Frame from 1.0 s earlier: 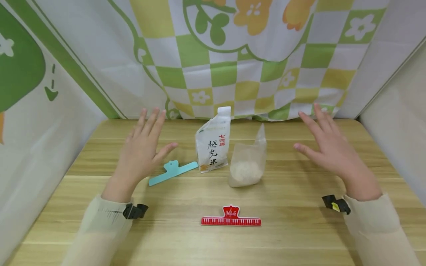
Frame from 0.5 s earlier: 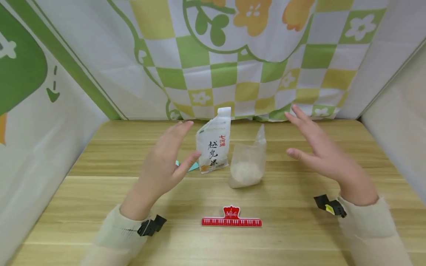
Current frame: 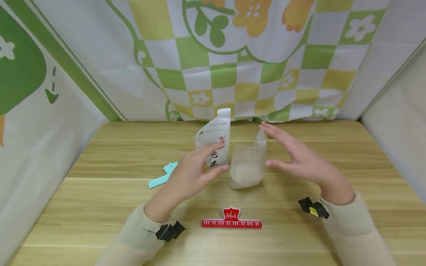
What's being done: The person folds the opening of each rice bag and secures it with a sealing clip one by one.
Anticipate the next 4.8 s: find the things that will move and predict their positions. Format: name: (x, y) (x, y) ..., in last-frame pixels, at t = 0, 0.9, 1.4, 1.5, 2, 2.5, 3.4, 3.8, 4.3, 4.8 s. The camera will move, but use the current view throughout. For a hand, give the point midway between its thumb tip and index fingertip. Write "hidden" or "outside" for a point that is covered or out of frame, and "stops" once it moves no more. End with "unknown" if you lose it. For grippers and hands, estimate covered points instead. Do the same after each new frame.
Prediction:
clear plastic rice bag: (248, 165) (248, 165) (247, 165) (247, 165) (249, 163) (257, 163) (274, 163) (280, 164) (285, 163) (283, 163)
left hand: (220, 156) (232, 168) (232, 168) (231, 168) (232, 167) (239, 166) (253, 166) (260, 165) (264, 165) (269, 156)
right hand: (256, 145) (248, 162) (249, 164) (249, 163) (252, 163) (260, 162) (278, 163) (285, 162) (291, 162) (283, 152)

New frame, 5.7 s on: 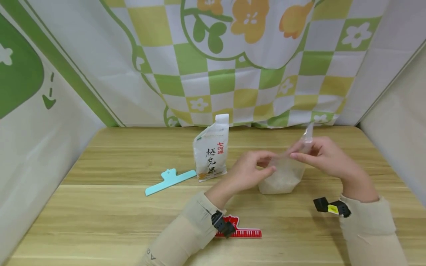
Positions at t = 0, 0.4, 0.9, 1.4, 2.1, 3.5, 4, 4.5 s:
left hand: (270, 162) (269, 164) (268, 161) (263, 163) (266, 165) (264, 161) (275, 153) (275, 154)
right hand: (283, 156) (285, 152) (284, 150) (285, 149) (290, 151) (284, 146) (283, 146) (289, 143)

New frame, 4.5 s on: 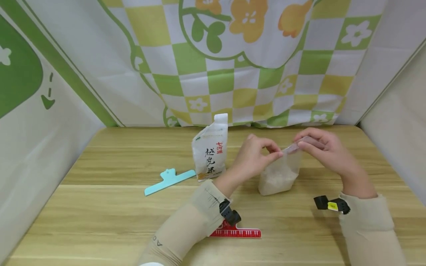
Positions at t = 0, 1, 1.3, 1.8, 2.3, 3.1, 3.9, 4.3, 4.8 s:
red piano-key sealing clip: (232, 233) (232, 233) (232, 233) (232, 233) (232, 233) (232, 233) (233, 232) (231, 222) (226, 213)
left hand: (274, 154) (266, 161) (266, 161) (265, 162) (258, 165) (229, 197) (224, 218) (224, 210) (219, 202)
right hand: (288, 143) (290, 147) (281, 153) stops

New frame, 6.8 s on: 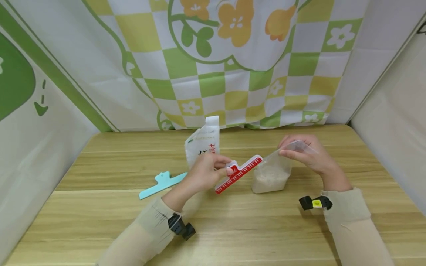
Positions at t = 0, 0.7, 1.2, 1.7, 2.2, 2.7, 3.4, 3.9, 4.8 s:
red piano-key sealing clip: (238, 173) (244, 174) (250, 169) (253, 167) (254, 165) (257, 164) (263, 161) (268, 157) (274, 152)
left hand: (227, 167) (234, 165) (240, 162) (242, 158) (243, 157) (246, 156) (251, 153) (256, 149) (263, 144)

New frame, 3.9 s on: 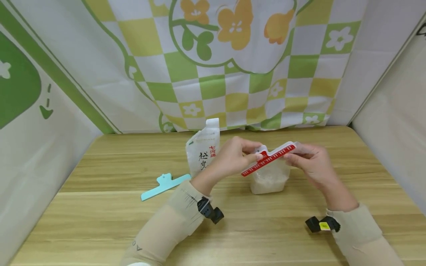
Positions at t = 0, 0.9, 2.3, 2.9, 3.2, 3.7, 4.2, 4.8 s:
clear plastic rice bag: (270, 174) (269, 173) (276, 164) (284, 162) stops
red piano-key sealing clip: (268, 159) (274, 154) (285, 146) stops
left hand: (256, 151) (263, 146) (271, 138) (263, 129) (233, 118) (179, 122) (173, 130) (181, 140)
right hand: (277, 155) (277, 155) (285, 146) (318, 120) (319, 109) (273, 112) (233, 118) (210, 122)

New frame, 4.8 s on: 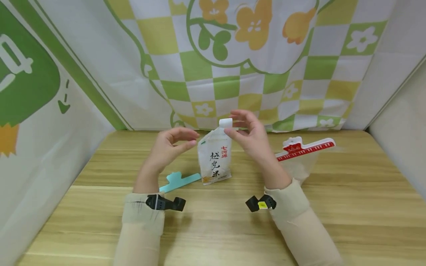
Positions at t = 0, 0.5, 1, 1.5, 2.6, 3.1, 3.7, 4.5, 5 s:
left hand: (192, 139) (197, 145) (198, 146) (195, 144) (198, 146) (201, 145) (202, 146) (205, 142) (203, 146)
right hand: (223, 122) (216, 129) (216, 132) (215, 133) (214, 133) (211, 137) (213, 137) (213, 139) (210, 141)

